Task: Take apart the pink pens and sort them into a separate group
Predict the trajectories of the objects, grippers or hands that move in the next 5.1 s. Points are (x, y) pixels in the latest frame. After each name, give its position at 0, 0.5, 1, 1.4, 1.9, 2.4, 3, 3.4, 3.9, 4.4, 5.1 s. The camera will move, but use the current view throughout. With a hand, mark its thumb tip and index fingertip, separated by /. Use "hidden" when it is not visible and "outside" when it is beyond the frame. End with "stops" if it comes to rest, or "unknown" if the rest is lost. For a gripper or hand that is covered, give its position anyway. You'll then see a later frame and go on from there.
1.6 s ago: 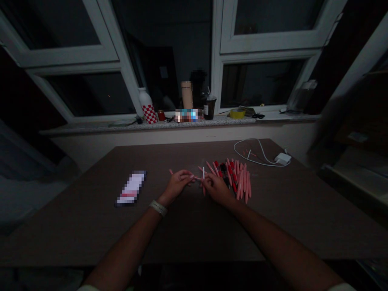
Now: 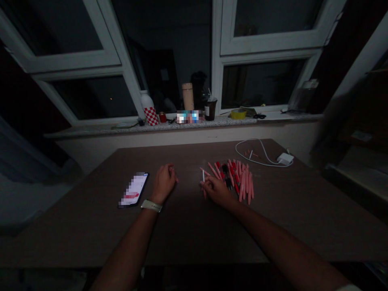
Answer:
pink pen front section: (176, 179) (177, 178) (183, 181) (189, 181) (188, 179) (187, 179) (188, 174) (198, 179) (198, 182) (194, 180) (193, 175)
left hand: (174, 169)/(174, 166) (175, 177)/(176, 178) (181, 180)/(183, 180) (187, 182)/(187, 183) (186, 179)/(186, 176) (183, 178)/(183, 178) (185, 176)/(185, 177) (198, 180)/(200, 184) (201, 183)/(202, 187) (199, 180)/(196, 178) (192, 175)/(200, 173)

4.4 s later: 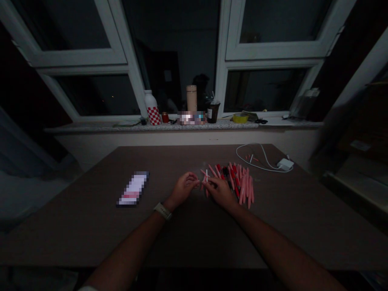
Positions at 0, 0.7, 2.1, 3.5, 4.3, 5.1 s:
left hand: (200, 182)/(197, 179) (193, 176)/(201, 175) (201, 181)/(200, 179) (197, 177)/(201, 176) (202, 187)/(204, 182) (201, 187)/(198, 178)
right hand: (204, 183)/(203, 187) (202, 185)/(202, 189) (202, 187)/(200, 188) (207, 182)/(204, 178) (204, 189)/(202, 181) (201, 190)/(203, 186)

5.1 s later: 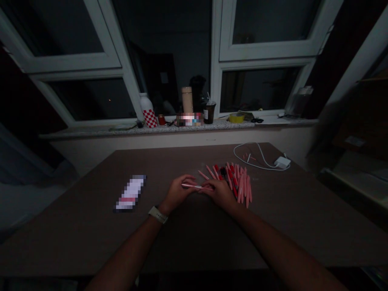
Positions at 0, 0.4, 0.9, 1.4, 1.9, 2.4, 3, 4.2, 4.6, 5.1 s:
pink pen front section: (189, 186) (188, 180) (189, 181) (190, 177) (190, 177) (193, 176) (194, 176) (194, 174) stops
left hand: (199, 189)/(196, 180) (198, 185)/(191, 172) (198, 185)/(192, 174) (198, 185)/(193, 175) (200, 184)/(194, 174) (201, 185)/(196, 174) (200, 184)/(196, 174) (198, 183)/(193, 172) stops

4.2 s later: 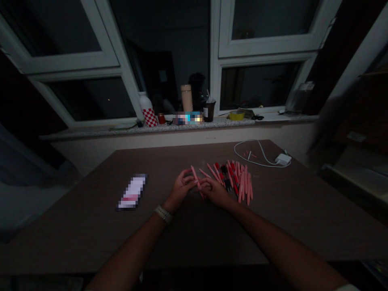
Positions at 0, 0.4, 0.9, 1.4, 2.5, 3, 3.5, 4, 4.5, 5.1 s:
pink pen with white refill: (198, 182) (196, 181) (196, 181) (196, 181) (195, 180) (193, 180) (190, 169) (182, 159) (181, 158) (186, 158)
pink pen front section: (194, 172) (192, 172) (191, 172) (191, 172) (189, 171) (189, 172) (191, 162) (181, 155) (180, 155) (185, 155)
left hand: (198, 181)/(193, 171) (197, 179)/(191, 170) (197, 179)/(190, 170) (197, 179)/(190, 170) (195, 177)/(189, 170) (194, 178)/(188, 170) (186, 174)/(181, 171) (186, 175)/(184, 173) (186, 177)/(186, 175) (192, 178)/(190, 176)
right hand: (197, 189)/(198, 186) (197, 190)/(200, 188) (199, 187)/(199, 190) (199, 187)/(199, 192) (197, 188)/(197, 195) (195, 188)/(197, 196) (189, 177)/(192, 184) (181, 164)/(187, 166) (181, 161)/(188, 164) (223, 175)/(224, 175)

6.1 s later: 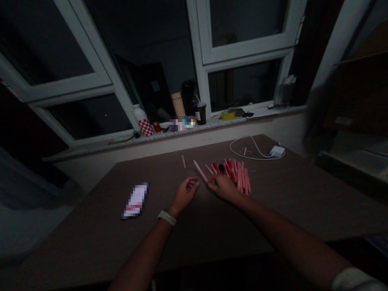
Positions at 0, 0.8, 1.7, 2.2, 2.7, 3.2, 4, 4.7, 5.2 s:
pink pen front section: (198, 167) (201, 180) stops
left hand: (199, 184)/(198, 181) (197, 181)/(197, 184) (195, 181)/(195, 190) (193, 179)/(195, 189) (195, 180)/(194, 191) (192, 178)/(190, 191) (196, 181)/(194, 187) (195, 179)/(198, 187) (198, 182)/(198, 189)
right hand: (209, 184)/(210, 185) (207, 174)/(208, 182) (206, 177)/(206, 181) stops

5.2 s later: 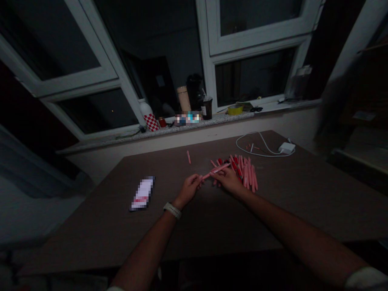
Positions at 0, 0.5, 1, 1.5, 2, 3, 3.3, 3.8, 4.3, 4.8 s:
pink pen front section: (206, 176) (206, 176) (205, 176) (205, 176) (204, 175) (197, 175) (196, 175) (196, 176) (200, 179) (198, 183)
right hand: (210, 174)/(212, 174) (210, 173)/(212, 173) (210, 174)/(211, 174) (210, 173)/(211, 174) (212, 172)/(213, 171) (218, 167)/(219, 168) (217, 172)/(218, 171) stops

